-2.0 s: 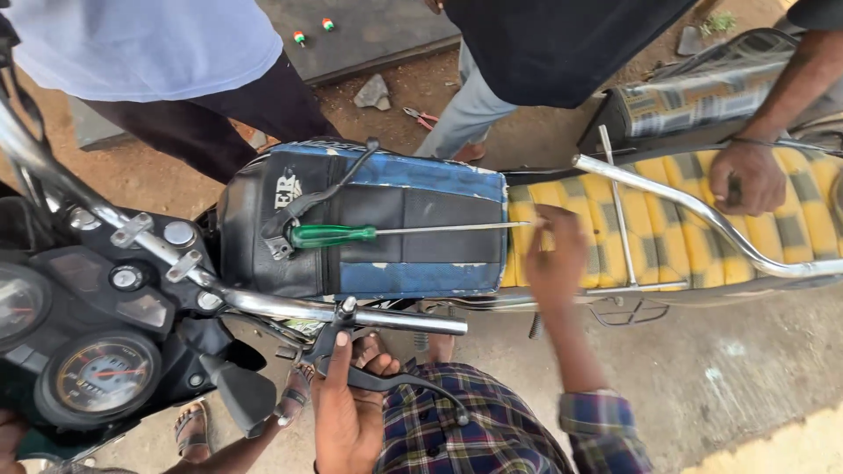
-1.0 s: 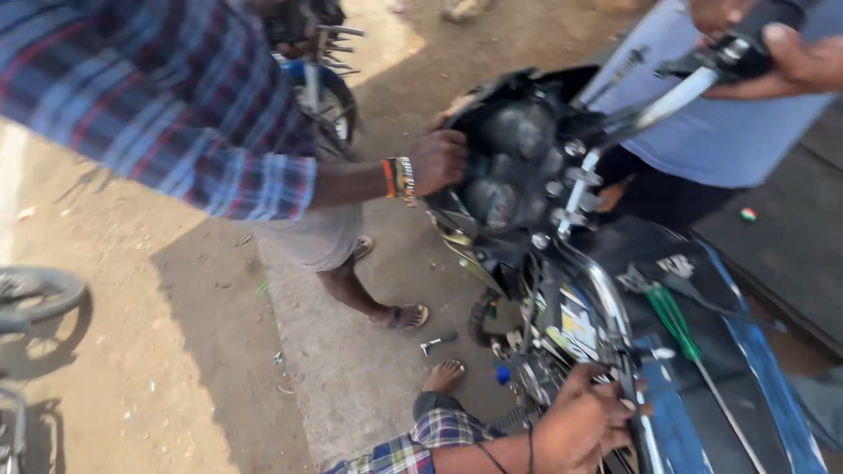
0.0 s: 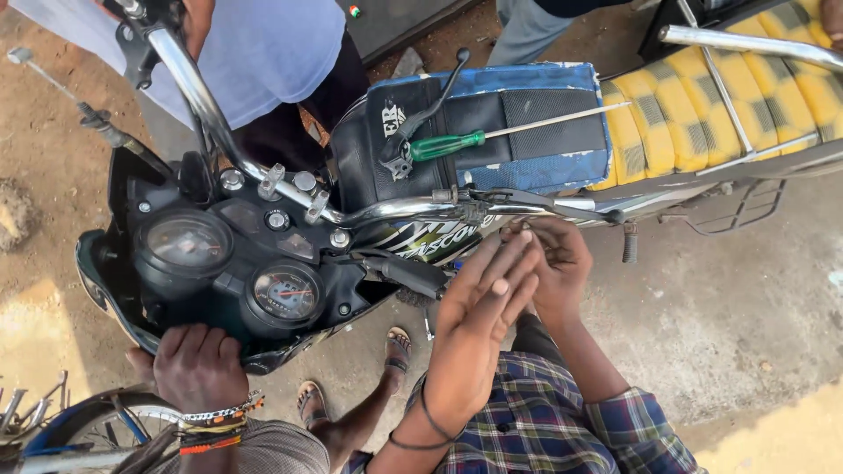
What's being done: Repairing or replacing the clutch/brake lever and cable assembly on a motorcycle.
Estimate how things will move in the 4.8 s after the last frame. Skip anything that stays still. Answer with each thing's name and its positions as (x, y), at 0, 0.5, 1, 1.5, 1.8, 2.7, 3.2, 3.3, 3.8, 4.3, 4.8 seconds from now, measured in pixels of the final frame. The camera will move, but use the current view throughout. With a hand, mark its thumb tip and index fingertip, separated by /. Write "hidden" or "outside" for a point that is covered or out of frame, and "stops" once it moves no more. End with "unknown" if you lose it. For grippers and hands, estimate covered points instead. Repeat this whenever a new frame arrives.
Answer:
black clutch lever with clamp bracket: (511, 200) (547, 193) (542, 184) (533, 190) (536, 191) (535, 194) stops
left hand: (505, 283)/(502, 234) (516, 226)/(538, 166) (489, 198)/(534, 148) (490, 195)/(520, 173) (494, 196)/(526, 170) (499, 197)/(526, 168) (499, 198)/(526, 171) (499, 198)/(527, 170) (499, 199)/(525, 175) stops
right hand: (525, 239)/(535, 224) (507, 218)/(520, 213) (506, 212)/(511, 208) (511, 208)/(508, 212) (516, 204)/(505, 210) (510, 208)/(503, 204) (511, 207)/(501, 206) (510, 208)/(502, 207) stops

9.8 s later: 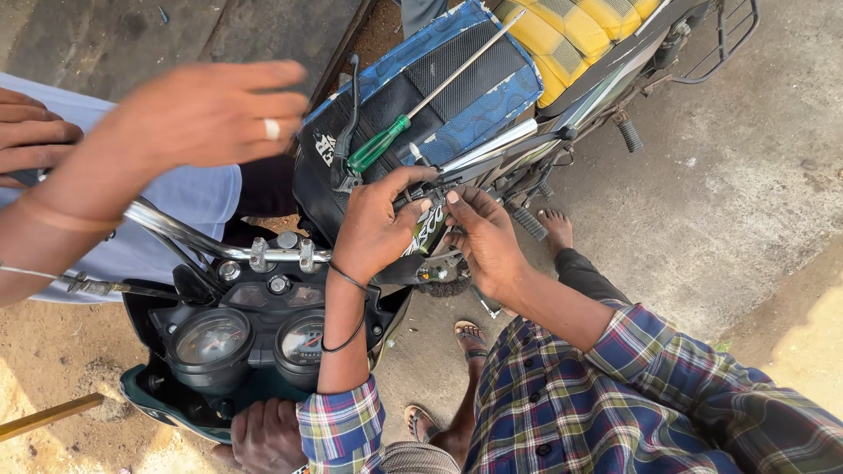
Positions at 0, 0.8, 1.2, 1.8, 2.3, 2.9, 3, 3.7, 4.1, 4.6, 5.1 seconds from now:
black clutch lever with clamp bracket: (461, 174) (459, 176) (458, 177) (458, 175) (457, 177) (454, 175) (454, 175) (454, 176) (453, 171) (475, 162) (433, 176)
left hand: (421, 207)/(431, 176) (423, 207)/(431, 177) (422, 207)/(428, 178) (422, 208)/(428, 179) (419, 208)/(424, 180) (415, 208)/(420, 181) (415, 208)/(419, 180) (413, 209)/(419, 181) (412, 205)/(416, 176) (431, 198)/(434, 172) (404, 205)/(406, 180)
right hand: (452, 198)/(447, 201) (453, 197)/(447, 205) (449, 198)/(443, 202) (447, 199)/(444, 204) (448, 197)/(443, 211) (443, 198)/(445, 211) (445, 197)/(444, 210) (450, 194)/(446, 201) (448, 192)/(454, 198) (470, 189)/(473, 192) (442, 208)/(449, 203)

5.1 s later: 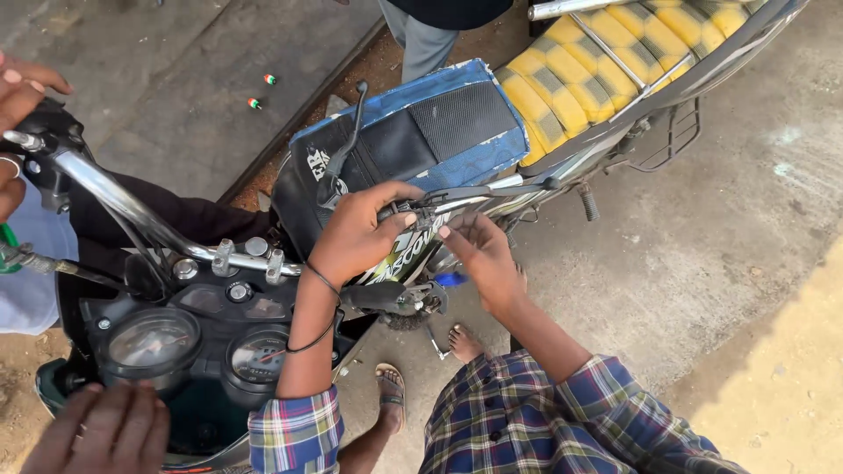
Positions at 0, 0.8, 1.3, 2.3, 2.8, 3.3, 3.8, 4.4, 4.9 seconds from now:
black clutch lever with clamp bracket: (445, 196) (487, 181) (516, 176) (566, 173) (566, 173) (501, 257) (522, 223) (528, 214) (479, 195)
steel T-handle socket wrench: (606, 47) (606, 47) (606, 47) (672, 351) (540, 354) (506, 410) (561, 425) (561, 409) (527, 369)
left hand: (412, 218)/(416, 195) (390, 155)/(402, 131) (384, 207)/(399, 190) (495, 70)/(499, 63) (33, 164)/(39, 141) (290, 275)/(295, 255) (459, 248)/(466, 229) (463, 239)/(469, 217) unknown
right hand: (441, 229)/(448, 226) (436, 231)/(449, 212) (611, 149)/(616, 147) (747, 438)/(683, 404) (570, 445)/(554, 420) outside/(527, 464) outside/(562, 458) outside/(566, 449) unknown

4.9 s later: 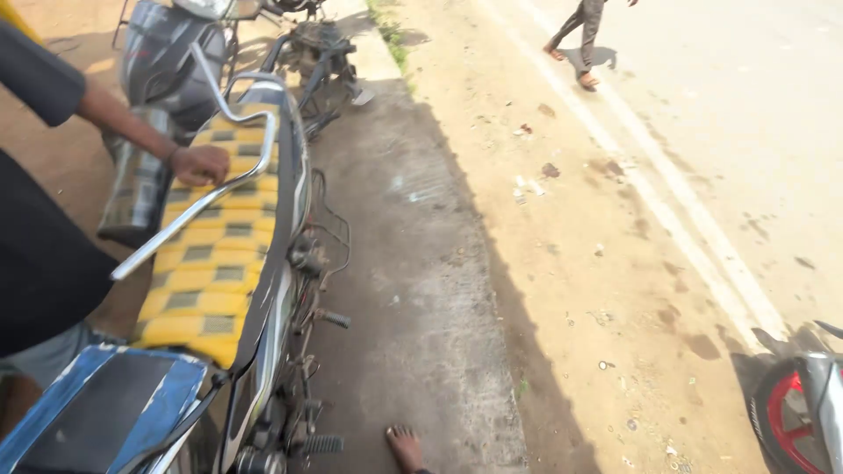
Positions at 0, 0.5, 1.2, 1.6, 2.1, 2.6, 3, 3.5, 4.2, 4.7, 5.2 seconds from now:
black clutch lever with clamp bracket: (205, 384) (179, 395) (206, 367) stops
steel T-handle socket wrench: (340, 471) (325, 458) (316, 463) (318, 455) (328, 448) (329, 448) (330, 448) (332, 446) (317, 455) stops

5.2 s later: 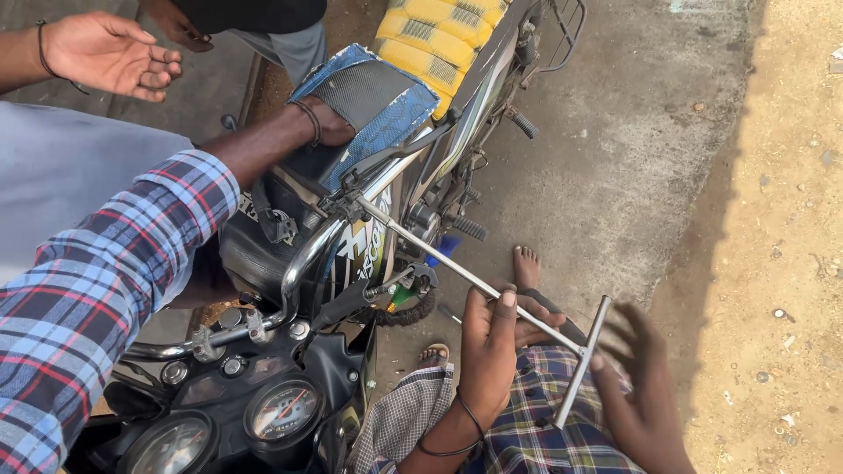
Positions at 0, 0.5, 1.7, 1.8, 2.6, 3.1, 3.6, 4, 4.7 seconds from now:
black clutch lever with clamp bracket: (370, 163) (370, 163) (388, 159) (389, 161) (387, 166) (391, 164) (375, 152) (382, 170) (416, 302)
steel T-handle socket wrench: (481, 283) (478, 284) (486, 285) (489, 287) (496, 281) (473, 281) (536, 356) (593, 192) (500, 10)
left hand: (506, 291)/(515, 292) (503, 289)/(510, 294) (366, 203)/(357, 175) (373, 209)/(360, 184) (364, 197)/(350, 189) (369, 200)/(358, 175) (351, 193)/(343, 184) (369, 202)/(360, 177) (386, 344)/(382, 324)
right hand: (623, 337)/(605, 316) (611, 352)/(589, 338) (544, 355)/(541, 321) (550, 353)/(545, 320) (588, 323)/(573, 332) (536, 358)/(540, 330) (615, 405)/(603, 381) (655, 230)/(639, 235) outside

